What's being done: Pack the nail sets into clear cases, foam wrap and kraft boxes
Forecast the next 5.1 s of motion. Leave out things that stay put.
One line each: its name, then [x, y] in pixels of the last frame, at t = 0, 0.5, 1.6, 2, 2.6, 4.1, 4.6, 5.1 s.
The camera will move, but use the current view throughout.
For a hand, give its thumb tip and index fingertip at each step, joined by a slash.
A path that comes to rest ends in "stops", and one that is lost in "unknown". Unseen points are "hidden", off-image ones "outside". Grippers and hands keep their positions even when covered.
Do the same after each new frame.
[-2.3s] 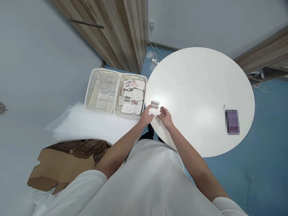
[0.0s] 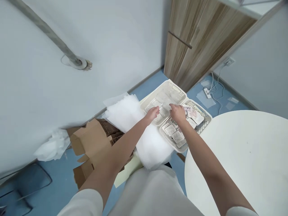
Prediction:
clear hinged plastic case: hidden [166, 103] [164, 196] outside outside outside outside outside
left hand: [158, 107]/[160, 108] [162, 100]/[163, 101] [156, 184]/[156, 174] outside/[191, 210] outside outside outside outside
right hand: [171, 111]/[169, 107] [170, 104]/[169, 104] [175, 204]/[178, 190] outside outside outside outside outside

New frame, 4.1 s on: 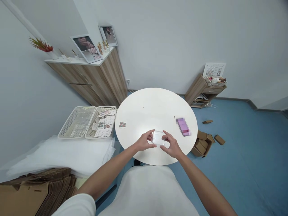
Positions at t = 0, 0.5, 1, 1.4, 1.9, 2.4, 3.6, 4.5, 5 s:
clear hinged plastic case: [158, 138] [160, 136] [159, 136] [159, 136] [157, 136] [156, 140] [156, 134] stops
left hand: [156, 147]/[156, 130] [158, 145]/[157, 130] [157, 145]/[156, 130] [155, 146]/[154, 131] [152, 141]/[152, 139] [152, 143]/[151, 140] [153, 143]/[150, 137] [120, 130]/[121, 123] [120, 130]/[123, 123]
right hand: [162, 147]/[162, 139] [163, 144]/[163, 137] [162, 141]/[163, 134] [166, 129]/[165, 129] [163, 139]/[163, 134] [161, 145]/[160, 139] [161, 142]/[161, 137] [131, 133]/[132, 128] [127, 130]/[128, 123]

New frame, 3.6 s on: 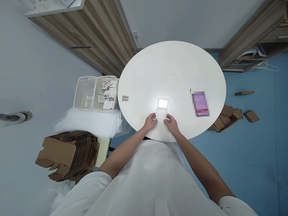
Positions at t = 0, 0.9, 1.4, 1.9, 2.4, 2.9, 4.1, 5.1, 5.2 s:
white card of press-on nails: [125, 98] [125, 99] [128, 100] [134, 104] [160, 114] [161, 114] [161, 115] [164, 119] [164, 119]
left hand: [156, 120]/[155, 113] [123, 104]/[123, 97] [124, 103]/[126, 96] [131, 108]/[132, 98] [156, 119]/[158, 109] [158, 119]/[160, 109] [156, 117]/[157, 113] [157, 122]/[158, 117] [157, 122]/[158, 116]
right hand: [165, 121]/[167, 114] [134, 108]/[134, 102] [131, 104]/[131, 96] [137, 109]/[139, 99] [162, 120]/[164, 110] [164, 120]/[165, 110] [165, 120]/[167, 111] [171, 113]/[171, 108] [171, 113]/[170, 110]

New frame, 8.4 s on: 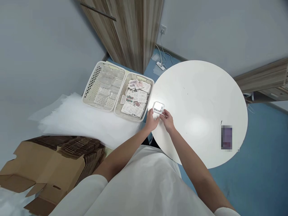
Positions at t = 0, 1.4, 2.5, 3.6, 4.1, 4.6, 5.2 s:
white foam wrap sheet: hidden hidden [92, 124] [96, 124] [94, 127] [89, 131] [162, 127]
left hand: [159, 118]/[153, 109] [138, 153]/[134, 147] [124, 139]/[119, 132] [109, 140]/[113, 141] [105, 142]/[112, 138] [113, 141]/[113, 138] [157, 139]/[152, 130]
right hand: [161, 116]/[164, 109] [147, 145]/[145, 139] [122, 139]/[118, 136] [124, 126]/[126, 122] [114, 137]/[118, 132] [119, 132]/[113, 127] [193, 140]/[189, 133]

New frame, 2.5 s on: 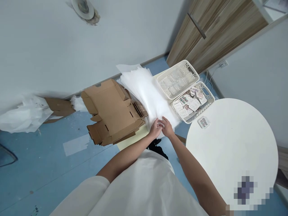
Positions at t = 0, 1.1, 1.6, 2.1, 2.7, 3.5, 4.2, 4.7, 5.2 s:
white foam wrap sheet: [148, 99] [151, 101] [150, 103] [155, 103] [214, 138] [215, 154] stops
left hand: [162, 127]/[159, 119] [154, 119]/[155, 123] [153, 119]/[156, 119] [160, 123]/[157, 120] [201, 146]/[195, 136] [199, 159]/[199, 150] [204, 162]/[210, 157] [202, 166]/[208, 161] [202, 128]/[200, 119]
right hand: [161, 126]/[159, 121] [175, 117]/[175, 115] [165, 120]/[165, 118] [184, 120]/[181, 114] [245, 168]/[246, 160] [220, 186]/[219, 178] [207, 179]/[212, 173] [213, 179]/[213, 171] [207, 141]/[210, 134]

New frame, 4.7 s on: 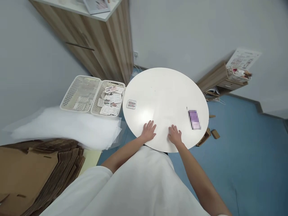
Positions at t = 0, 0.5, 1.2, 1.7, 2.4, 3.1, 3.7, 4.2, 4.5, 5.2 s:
white card of press-on nails: [131, 104] [131, 105] [155, 118] [165, 128] [164, 129] [164, 128] [164, 128] [164, 128] [164, 128] hidden
clear hinged plastic case: [131, 104] [131, 105] [155, 118] [165, 128] [164, 129] [164, 128] [164, 128] [164, 128] [164, 128] [163, 135]
left hand: [155, 134]/[157, 126] [132, 110]/[127, 105] [151, 123]/[151, 119] [161, 133]/[162, 130] [161, 135]/[161, 130] [158, 142]/[158, 136] [155, 133]/[156, 133] [153, 130]/[152, 131] [158, 132]/[163, 132] [161, 140]/[162, 135]
right hand: [171, 134]/[169, 129] [141, 115]/[142, 108] [158, 127]/[158, 120] [167, 139]/[166, 131] [168, 138]/[166, 132] [166, 139]/[165, 140] [173, 139]/[171, 139] [173, 131]/[172, 133] [170, 133]/[166, 130] [166, 140]/[166, 136]

